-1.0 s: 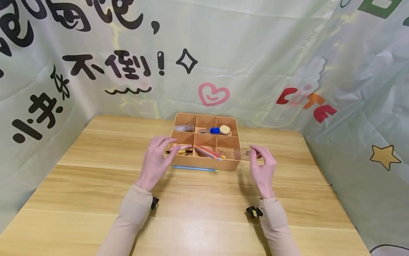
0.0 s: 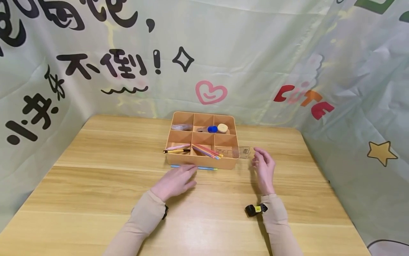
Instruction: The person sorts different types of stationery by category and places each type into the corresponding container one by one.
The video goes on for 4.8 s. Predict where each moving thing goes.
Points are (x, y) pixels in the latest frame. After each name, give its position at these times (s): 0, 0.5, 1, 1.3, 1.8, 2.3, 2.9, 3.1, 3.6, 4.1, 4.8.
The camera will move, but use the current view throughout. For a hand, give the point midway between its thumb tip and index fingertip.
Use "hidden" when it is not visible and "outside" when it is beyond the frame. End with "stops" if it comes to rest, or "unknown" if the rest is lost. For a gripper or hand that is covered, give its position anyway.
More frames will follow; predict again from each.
blue pencil with yellow end: (194, 168) (194, 167) (190, 173) (188, 179) (184, 179) (185, 179) (188, 172) (189, 168) (190, 159) (192, 152) (202, 153)
left hand: (200, 176) (199, 177) (195, 181) (188, 180) (186, 180) (186, 179) (189, 175) (190, 173) (194, 164) (200, 154) (208, 156)
right hand: (260, 151) (254, 154) (254, 156) stops

